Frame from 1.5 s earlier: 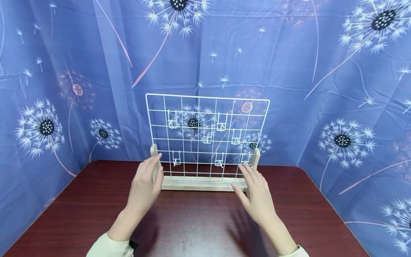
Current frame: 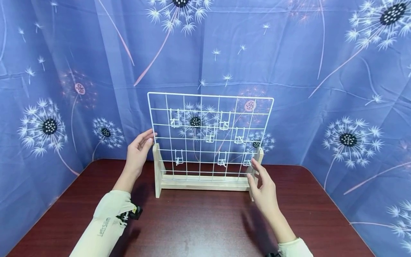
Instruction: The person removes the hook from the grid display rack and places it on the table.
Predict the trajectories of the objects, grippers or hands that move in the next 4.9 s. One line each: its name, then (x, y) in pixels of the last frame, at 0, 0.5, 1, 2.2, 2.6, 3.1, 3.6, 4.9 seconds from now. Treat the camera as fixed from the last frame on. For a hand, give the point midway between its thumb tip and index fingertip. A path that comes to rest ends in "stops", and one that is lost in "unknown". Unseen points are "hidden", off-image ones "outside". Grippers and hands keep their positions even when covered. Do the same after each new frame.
left hand: (154, 134) (157, 140) (158, 144) stops

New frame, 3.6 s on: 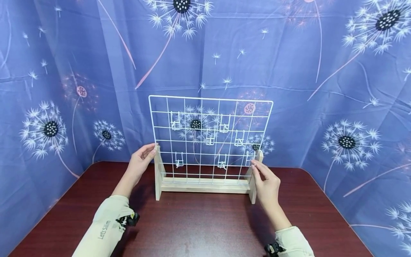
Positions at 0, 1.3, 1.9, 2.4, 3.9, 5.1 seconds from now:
white metal hook: (250, 159) (249, 165) (243, 175) (243, 184) (240, 201) (240, 205)
right hand: (255, 163) (255, 173) (250, 184) (249, 193) (247, 212) (245, 219)

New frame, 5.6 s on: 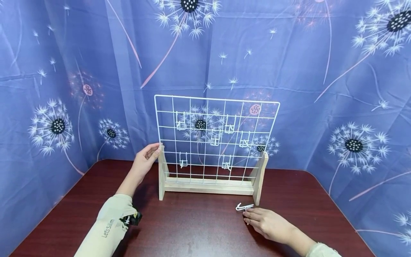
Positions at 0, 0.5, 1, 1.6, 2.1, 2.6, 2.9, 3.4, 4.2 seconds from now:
right hand: (249, 222) (247, 216) (246, 198) (251, 175) (257, 159) (252, 148) (249, 145) stops

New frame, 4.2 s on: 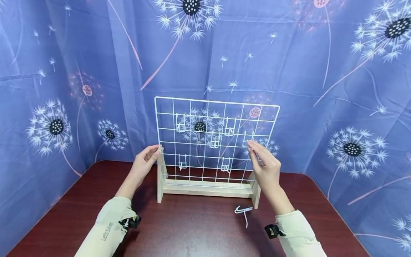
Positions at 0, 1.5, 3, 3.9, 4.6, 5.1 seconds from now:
white metal hook: (248, 141) (242, 160) (224, 184) (222, 195) (221, 201) (221, 205)
right hand: (251, 146) (246, 170) (230, 195) (230, 205) (229, 209) (228, 215)

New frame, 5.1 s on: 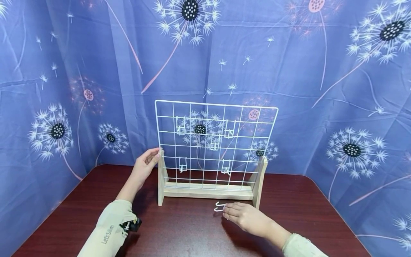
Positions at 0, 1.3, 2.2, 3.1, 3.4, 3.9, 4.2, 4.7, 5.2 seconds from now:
white metal hook: (222, 207) (221, 212) (221, 214) (224, 216) stops
right hand: (229, 217) (227, 223) (225, 230) (225, 200) (230, 189) (230, 178) (230, 174) stops

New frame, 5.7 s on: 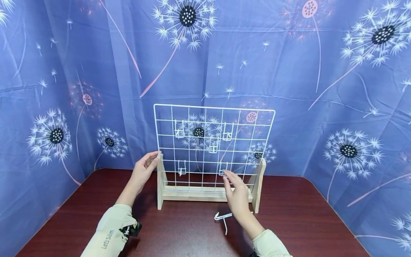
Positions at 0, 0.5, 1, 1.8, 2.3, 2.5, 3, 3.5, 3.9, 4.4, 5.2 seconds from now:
white metal hook: (223, 171) (223, 169) (224, 167) (221, 171) (217, 175) (217, 177) (210, 187) (204, 196) (202, 201) (201, 206) (202, 214)
right hand: (226, 174) (226, 173) (226, 172) (224, 177) (221, 183) (220, 187) (214, 197) (209, 206) (206, 212) (205, 217) (207, 223)

